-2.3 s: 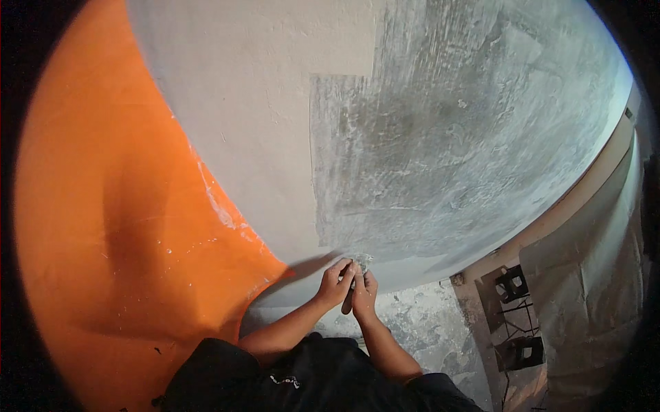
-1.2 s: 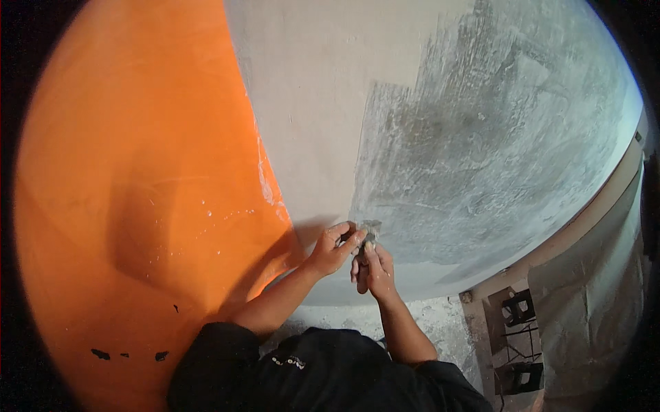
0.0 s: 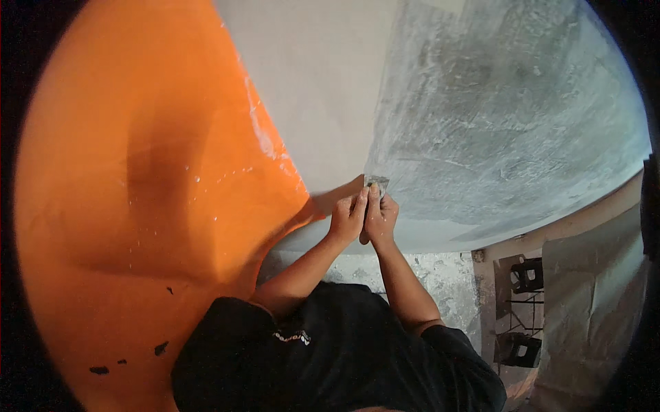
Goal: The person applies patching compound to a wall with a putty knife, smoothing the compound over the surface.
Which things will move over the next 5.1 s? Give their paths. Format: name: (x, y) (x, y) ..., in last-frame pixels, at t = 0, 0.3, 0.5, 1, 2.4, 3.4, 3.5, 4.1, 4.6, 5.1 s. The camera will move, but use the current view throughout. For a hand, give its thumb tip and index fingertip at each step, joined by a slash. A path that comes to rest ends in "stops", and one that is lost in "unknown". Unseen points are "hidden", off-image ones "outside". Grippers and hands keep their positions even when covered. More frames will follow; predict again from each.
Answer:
putty knife with wooden handle: (372, 198) (372, 203) (373, 202) (375, 202) (376, 186) (376, 177) (377, 175) (381, 165) (385, 151) (390, 238)
left hand: (365, 192)/(370, 198) (365, 197)/(371, 205) (367, 198)/(372, 209) (367, 197)/(369, 211) (365, 181)/(372, 190) (366, 170)/(372, 183) (366, 169)/(372, 183) (369, 158)/(380, 171) (375, 141)/(382, 155) (381, 223)/(380, 244)
right hand: (376, 187)/(367, 201) (375, 192)/(367, 206) (374, 193)/(366, 207) (376, 193)/(367, 208) (377, 177)/(368, 193) (379, 165)/(369, 185) (377, 165)/(368, 181) (381, 154)/(370, 170) (387, 137)/(375, 153) (397, 221)/(389, 237)

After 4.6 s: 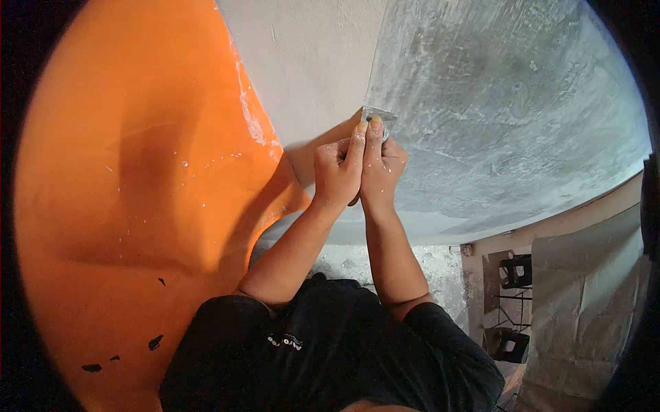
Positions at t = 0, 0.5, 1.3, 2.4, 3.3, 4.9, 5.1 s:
putty knife with wooden handle: (372, 139) (377, 228) (340, 222) (396, 213) (372, 192) (377, 203) (369, 191)
large orange curved panel: (150, 187) (150, 187) (137, 276) outside (122, 222) stops
left hand: (362, 129)/(370, 143) (369, 213)/(368, 233) (173, 210)/(162, 198) (221, 319)/(179, 303) (336, 167)/(339, 176) (364, 210)/(364, 203) (335, 173)/(343, 178)
right hand: (374, 125)/(362, 141) (385, 210)/(376, 226) (325, 222)/(330, 223) (394, 207)/(380, 207) (381, 164)/(369, 171) (386, 183)/(375, 190) (374, 175)/(362, 183)

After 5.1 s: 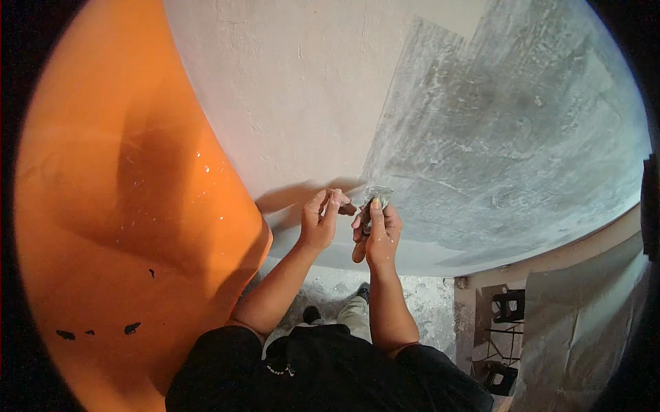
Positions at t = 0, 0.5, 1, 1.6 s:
putty knife with wooden handle: (371, 216) (372, 207) (386, 205) (384, 201)
left hand: (339, 195)/(347, 201) (368, 193)/(369, 198) (384, 201)/(402, 210) (378, 196)/(396, 203)
right hand: (378, 201)/(365, 208) (376, 197)/(366, 195) (391, 213)/(375, 230) (389, 200)/(370, 224)

